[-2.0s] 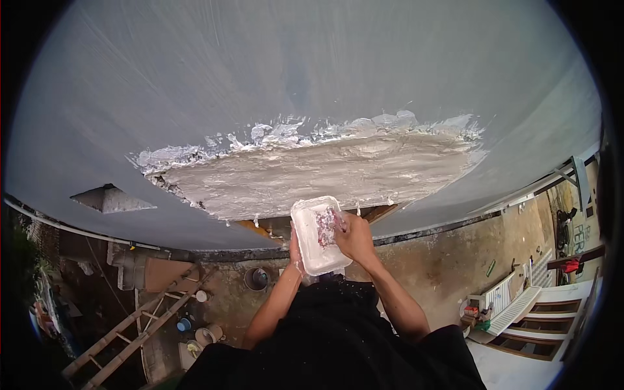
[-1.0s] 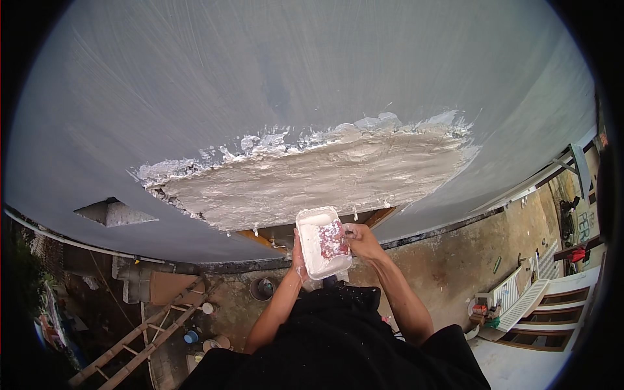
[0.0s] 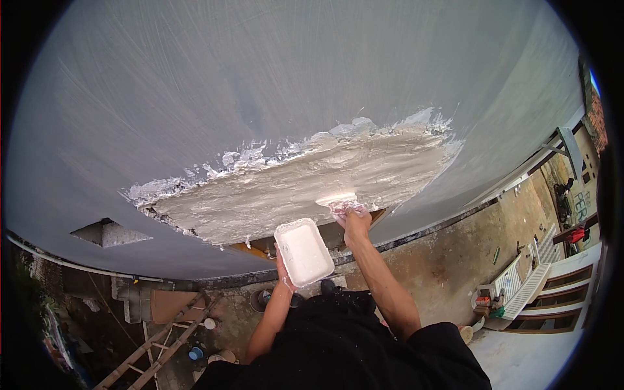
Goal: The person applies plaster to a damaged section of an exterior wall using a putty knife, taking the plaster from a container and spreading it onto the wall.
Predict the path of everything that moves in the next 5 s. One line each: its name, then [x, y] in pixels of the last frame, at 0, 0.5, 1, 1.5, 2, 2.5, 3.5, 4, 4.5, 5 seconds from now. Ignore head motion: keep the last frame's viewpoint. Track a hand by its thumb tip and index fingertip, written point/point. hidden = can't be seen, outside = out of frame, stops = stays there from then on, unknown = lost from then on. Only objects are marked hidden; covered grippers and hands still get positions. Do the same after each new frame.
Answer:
red plaster-covered putty knife: [340, 204] [358, 178] [348, 214] [350, 201] [351, 199] [352, 198] [356, 182] [360, 170] [393, 175] [375, 215]
right hand: [343, 209]/[347, 204] [370, 185]/[371, 180] [351, 223]/[350, 218] [352, 209]/[355, 202] [353, 210]/[356, 203] [355, 208]/[358, 199] [358, 189]/[361, 181] [367, 178]/[368, 169] [410, 195]/[404, 186] [383, 226]/[380, 220]

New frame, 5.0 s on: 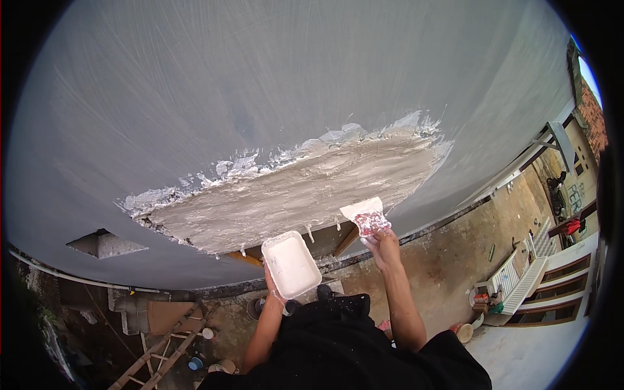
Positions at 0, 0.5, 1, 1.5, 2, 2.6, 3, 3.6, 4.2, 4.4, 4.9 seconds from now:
white rectangular plaster container: [291, 265] [288, 267] [288, 267] [286, 269] [277, 272] [267, 277] [258, 284] [260, 284] [255, 284] [253, 285] [250, 286]
red plaster-covered putty knife: [369, 218] [366, 177] [389, 174] [331, 219] [333, 182] [287, 257] [271, 273] [264, 284] [263, 284] [260, 280] [242, 269]
right hand: [376, 229]/[373, 223] [368, 182]/[368, 176] [402, 194]/[398, 188] [335, 226]/[334, 221] [355, 192]/[348, 187] [304, 254]/[295, 245] [278, 264]/[272, 261] [270, 275]/[265, 273] [273, 274]/[263, 275] [267, 269]/[259, 269] [244, 265]/[247, 260]

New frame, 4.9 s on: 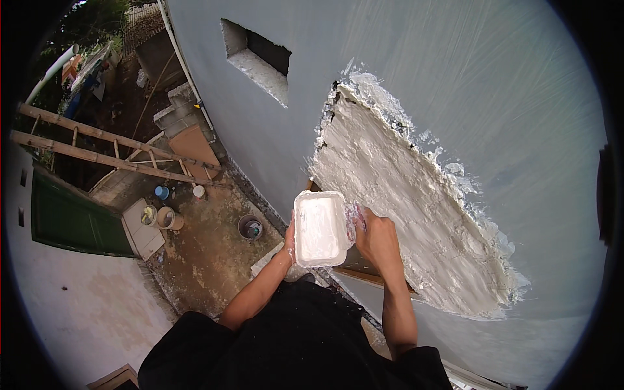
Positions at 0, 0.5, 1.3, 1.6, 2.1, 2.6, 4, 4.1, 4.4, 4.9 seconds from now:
white rectangular plaster container: [320, 229] [324, 225] [324, 225] [323, 223] [321, 221] [325, 222] [322, 208] [322, 205] [318, 194] [306, 200]
red plaster-covered putty knife: [352, 220] [319, 218] [316, 221] [347, 213] [349, 217] [349, 215] [335, 203] [335, 202] [334, 177] [354, 103]
left hand: [293, 209]/[321, 206] [297, 206]/[321, 205] [297, 204]/[322, 202] [296, 204]/[320, 202] [294, 202]/[321, 200] [298, 203]/[324, 200] [300, 187]/[325, 188] [299, 185]/[325, 186] [291, 175]/[317, 174] [278, 184]/[305, 182]
right hand: [358, 221]/[363, 221] [325, 232]/[328, 230] [324, 230]/[325, 224] [350, 215]/[352, 210] [357, 219]/[357, 215] [365, 216]/[358, 210] [350, 208]/[342, 202] [351, 206]/[342, 200] [347, 183]/[341, 176] [363, 123]/[358, 120]

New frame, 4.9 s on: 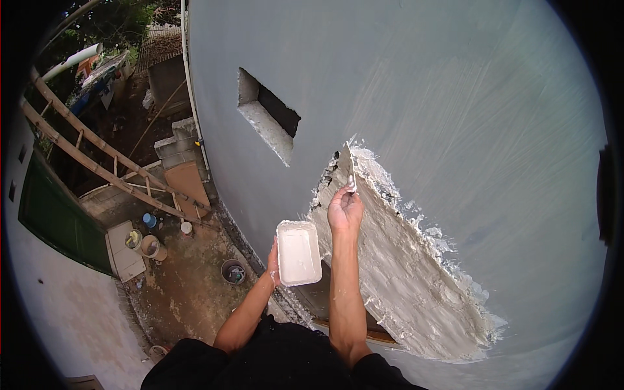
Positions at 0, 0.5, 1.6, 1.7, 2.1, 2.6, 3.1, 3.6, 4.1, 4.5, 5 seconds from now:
white rectangular plaster container: [298, 253] [291, 254] [284, 260] [283, 260] [284, 260] [283, 260] [291, 259] [295, 259] [303, 261] stops
red plaster-covered putty knife: [350, 171] [359, 173] [356, 197] [345, 210] [331, 212] [337, 219] [312, 260] [318, 260] [324, 261] stops
right hand: [356, 189]/[352, 186] [359, 194]/[357, 188] [359, 208]/[362, 212] [349, 218]/[354, 220] [333, 219]/[335, 218] [341, 218]/[345, 219] [322, 256]/[323, 255] [329, 257]/[325, 255] [336, 259]/[331, 257] [337, 261]/[332, 258] [340, 261]/[335, 258]

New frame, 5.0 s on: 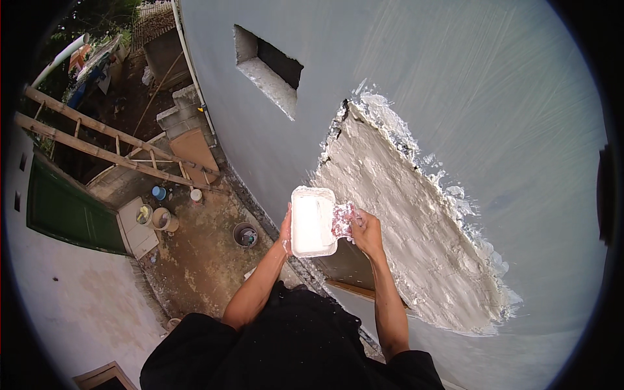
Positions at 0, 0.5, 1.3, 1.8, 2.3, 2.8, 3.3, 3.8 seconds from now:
red plaster-covered putty knife: [340, 220] [330, 225] [330, 228] [328, 223] [337, 222] stops

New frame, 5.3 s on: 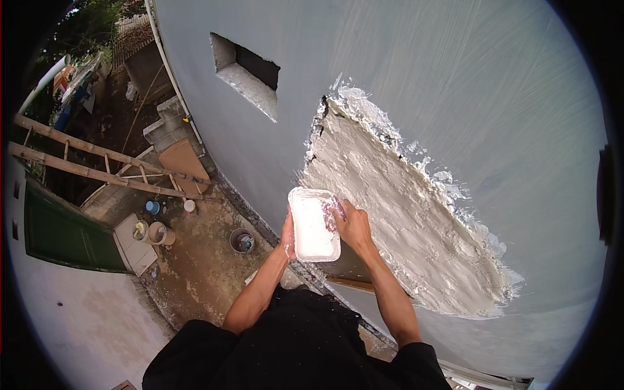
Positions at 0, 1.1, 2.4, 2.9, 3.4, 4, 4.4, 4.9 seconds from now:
white rectangular plaster container: [314, 225] [313, 219] [317, 220] [320, 222] [317, 221] [308, 215] [303, 213] [303, 212]
red plaster-covered putty knife: [331, 214] [338, 215] [348, 206] [340, 199] [342, 210] [342, 216] [337, 221] [331, 221]
left hand: [290, 204]/[318, 201] [286, 202]/[314, 197] [286, 206]/[313, 200] [290, 206]/[318, 203] [285, 206]/[313, 201] [276, 207]/[301, 197] [272, 206]/[296, 193] [270, 205]/[299, 193]
right hand: [335, 211]/[341, 209] [344, 213]/[351, 212] [350, 209]/[358, 205] [345, 206]/[354, 204] [350, 215]/[359, 214] [348, 218]/[354, 215] [344, 222]/[349, 220] [339, 221]/[341, 220]

